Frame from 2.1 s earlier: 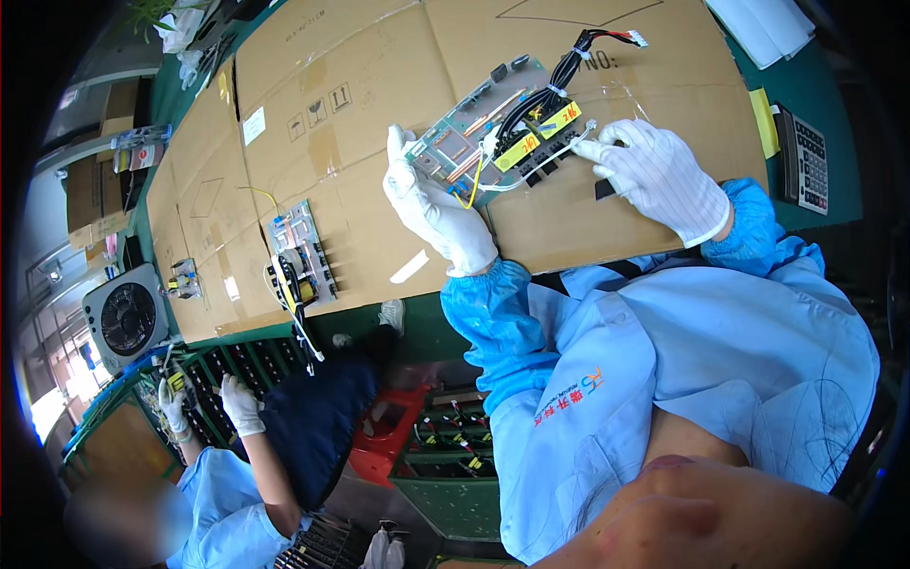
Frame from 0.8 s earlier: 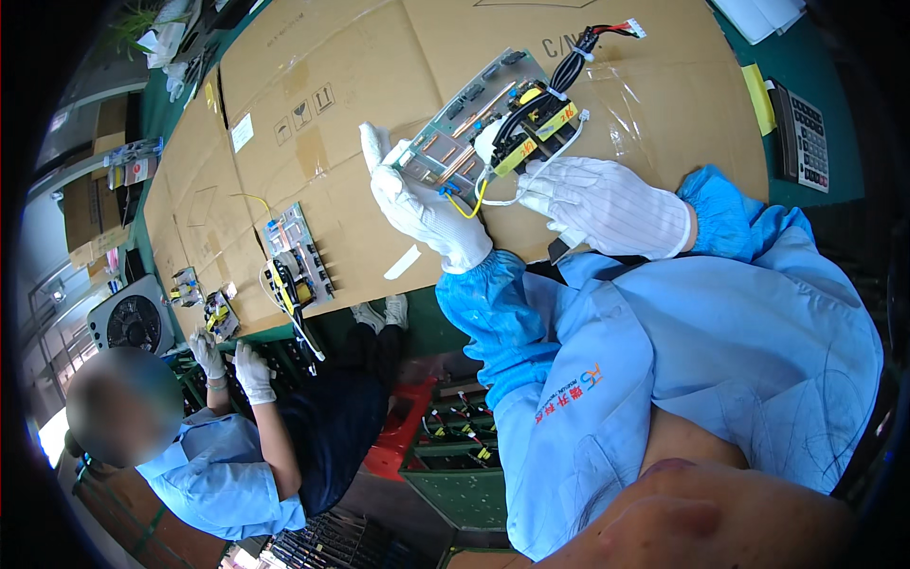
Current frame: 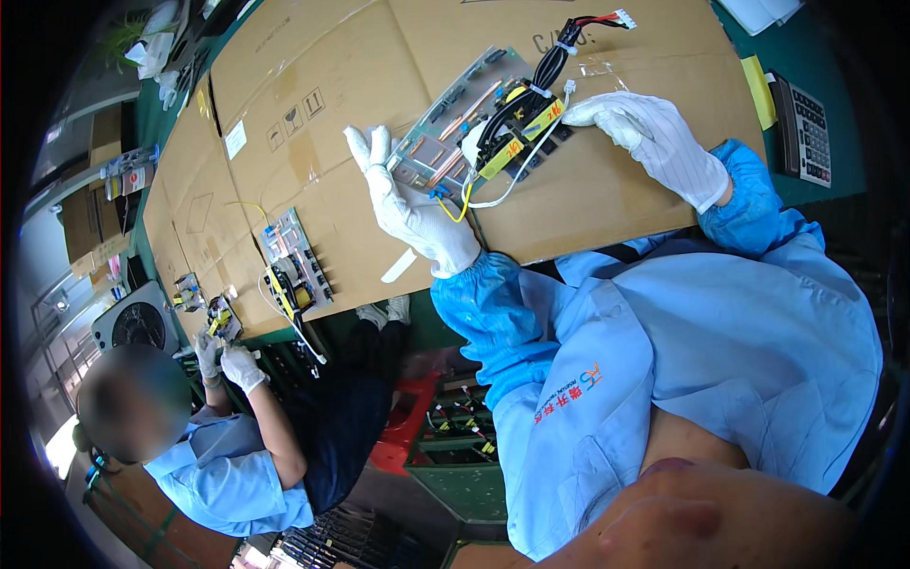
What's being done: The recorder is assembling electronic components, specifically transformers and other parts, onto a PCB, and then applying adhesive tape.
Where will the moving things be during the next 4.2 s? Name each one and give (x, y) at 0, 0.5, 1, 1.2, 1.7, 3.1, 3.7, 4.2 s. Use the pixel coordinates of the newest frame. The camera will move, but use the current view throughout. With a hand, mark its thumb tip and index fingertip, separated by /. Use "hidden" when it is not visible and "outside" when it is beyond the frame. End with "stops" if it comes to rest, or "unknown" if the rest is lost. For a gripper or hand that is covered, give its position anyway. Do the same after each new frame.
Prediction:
flat metal blade tool: (600, 213) (631, 190) (596, 199) (581, 210) (555, 259) (594, 131) (586, 132) (566, 153)
left hand: (370, 175)/(383, 128) (375, 175)/(389, 126) (376, 179)/(387, 133) (377, 182)/(387, 134) (377, 176)/(390, 132) (372, 171)/(358, 135) (371, 171)/(360, 136) (372, 173)/(392, 128)
right hand: (603, 132)/(578, 119) (612, 178)/(590, 161) (598, 174)/(564, 156) (585, 189)/(562, 168) (558, 228)/(532, 202) (611, 141)/(601, 115) (603, 137)/(595, 116) (585, 156)/(575, 136)

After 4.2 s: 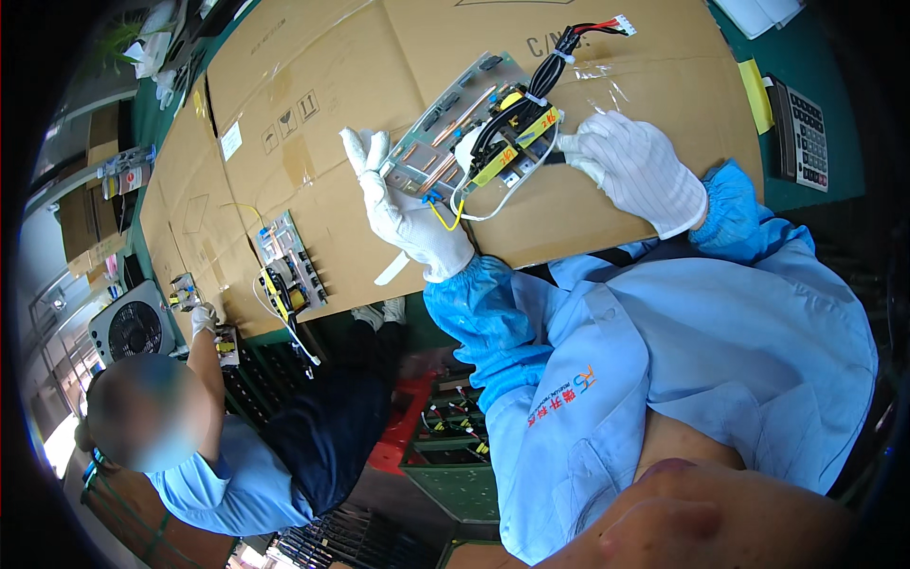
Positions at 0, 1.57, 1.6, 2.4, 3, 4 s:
circuit board with transformers and wires: (469, 129) (503, 124) (505, 119) (469, 117) (481, 112) (482, 116)
flat metal blade tool: (559, 158) hidden hidden hidden hidden (539, 267)
left hand: (363, 180)/(383, 134) (454, 240)/(427, 168) (488, 257)/(446, 177) (481, 182)/(414, 130) (479, 191)/(454, 137) (478, 194)/(448, 134)
right hand: (577, 161)/(567, 141) (541, 103)/(519, 122) (539, 93)/(510, 108) (508, 110)/(456, 105) (643, 83)/(611, 55) (542, 237)/(501, 214)

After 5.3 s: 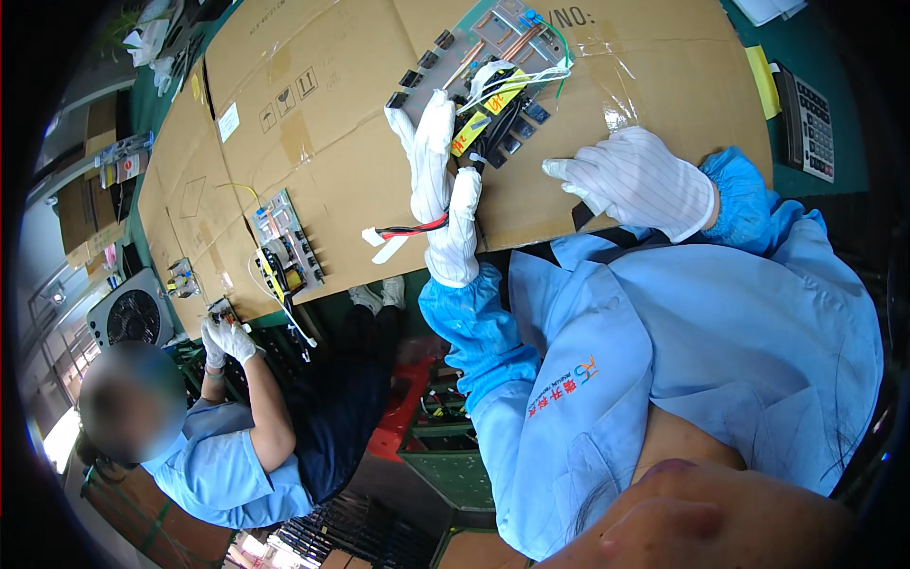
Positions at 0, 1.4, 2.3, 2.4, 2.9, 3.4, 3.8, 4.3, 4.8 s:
flat metal blade tool: (583, 213) (586, 181) (550, 93) (551, 91) (543, 85) (537, 86) outside outside outside
left hand: (475, 169)/(448, 110) (448, 149)/(434, 101) (528, 157)/(394, 118) (526, 154)/(398, 112) (522, 145)/(403, 107) (525, 146)/(391, 119) (474, 186)/(392, 165) (420, 187)/(402, 163) (408, 192)/(394, 167)
right hand: (582, 190)/(556, 166) (596, 156)/(557, 138) (567, 124)/(474, 54) (563, 123)/(470, 53) (536, 108)/(460, 51) (533, 112)/(462, 49) outside (535, 21)/(516, 7) (539, 0)/(541, 13)

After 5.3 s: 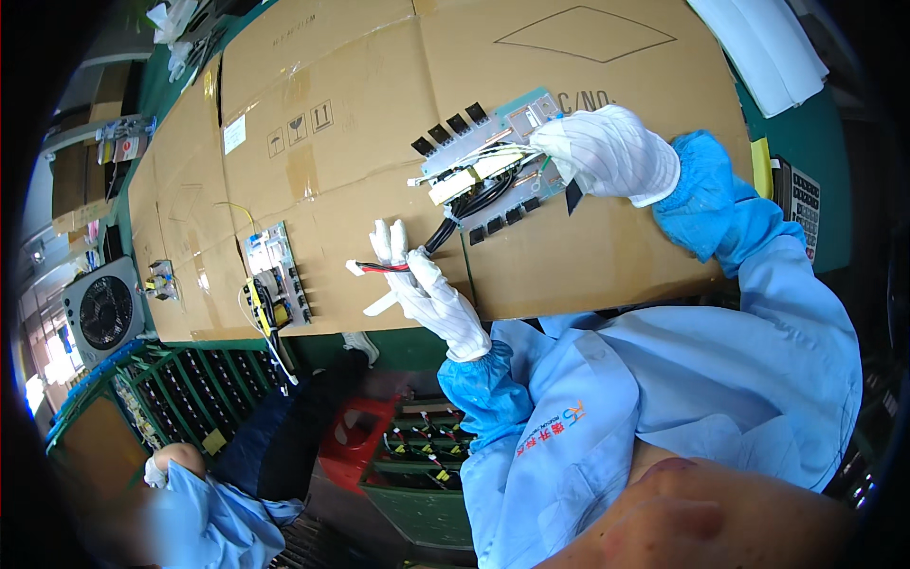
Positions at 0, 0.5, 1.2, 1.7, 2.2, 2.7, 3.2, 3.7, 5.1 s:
flat metal blade tool: (573, 195) (586, 204) (416, 150) (487, 154) (600, 174) (611, 175) (607, 169) (616, 158) (611, 164)
left hand: (406, 257)/(392, 226) (414, 258)/(396, 226) (425, 241)/(400, 218) (434, 233)/(403, 215) (424, 242)/(402, 217) (405, 252)/(383, 207) (336, 310)/(383, 206) (384, 378)/(379, 217) (481, 326)/(389, 244)
right hand: (560, 156)/(532, 139) (563, 163)/(539, 149) (446, 168)/(451, 136) (422, 169)/(419, 142) (521, 67)/(525, 70) (547, 63)/(530, 71) (535, 52)/(532, 71) (553, 53)/(554, 51) (550, 59)/(527, 63)

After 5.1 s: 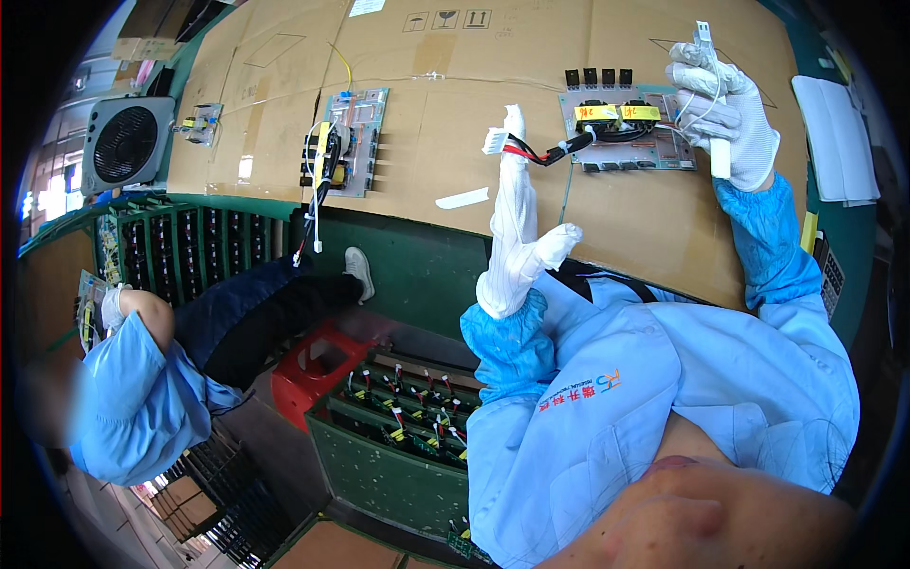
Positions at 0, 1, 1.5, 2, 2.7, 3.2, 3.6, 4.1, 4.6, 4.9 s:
circuit board with transformers and wires: (626, 124) (626, 124) (626, 124) (626, 124) (626, 124) (616, 125) (639, 154) (611, 145) (614, 136) (611, 133)
flat metal blade tool: (719, 156) (748, 139) (770, 135) (595, 276) (670, 135) (644, 133) (646, 90) hidden hidden hidden
left hand: (575, 240)/(508, 138) (546, 222)/(406, 181) unknown
right hand: (705, 65)/(688, 59) (764, 54)/(737, 37) (811, 70)/(774, 37) (607, 265)/(564, 234) (652, 128)/(636, 79) (638, 130)/(615, 87) (652, 128)/(628, 109) (648, 109)/(621, 99) stops

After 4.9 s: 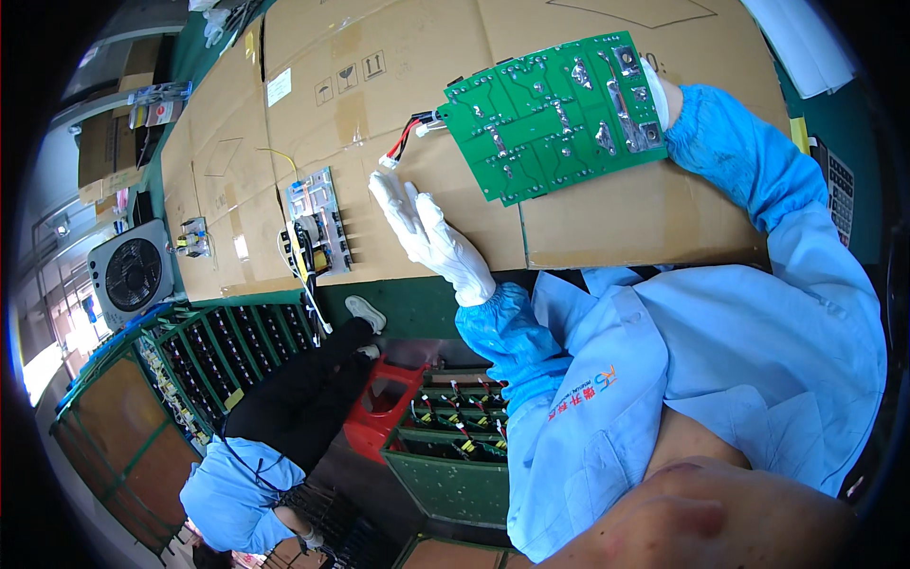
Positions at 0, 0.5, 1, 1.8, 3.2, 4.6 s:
circuit board with transformers and wires: (553, 118) (552, 117) (555, 116) (541, 124) (520, 149) hidden
left hand: (419, 198)/(376, 180) (418, 200)/(378, 181) (421, 189)/(382, 170) (413, 198)/(374, 181) (507, 188)/(475, 162) unknown
right hand: (579, 70)/(550, 69) (577, 69)/(550, 67) (582, 66)/(557, 63) (573, 66)/(549, 66) (559, 107)/(539, 112) (611, 160)/(575, 129)

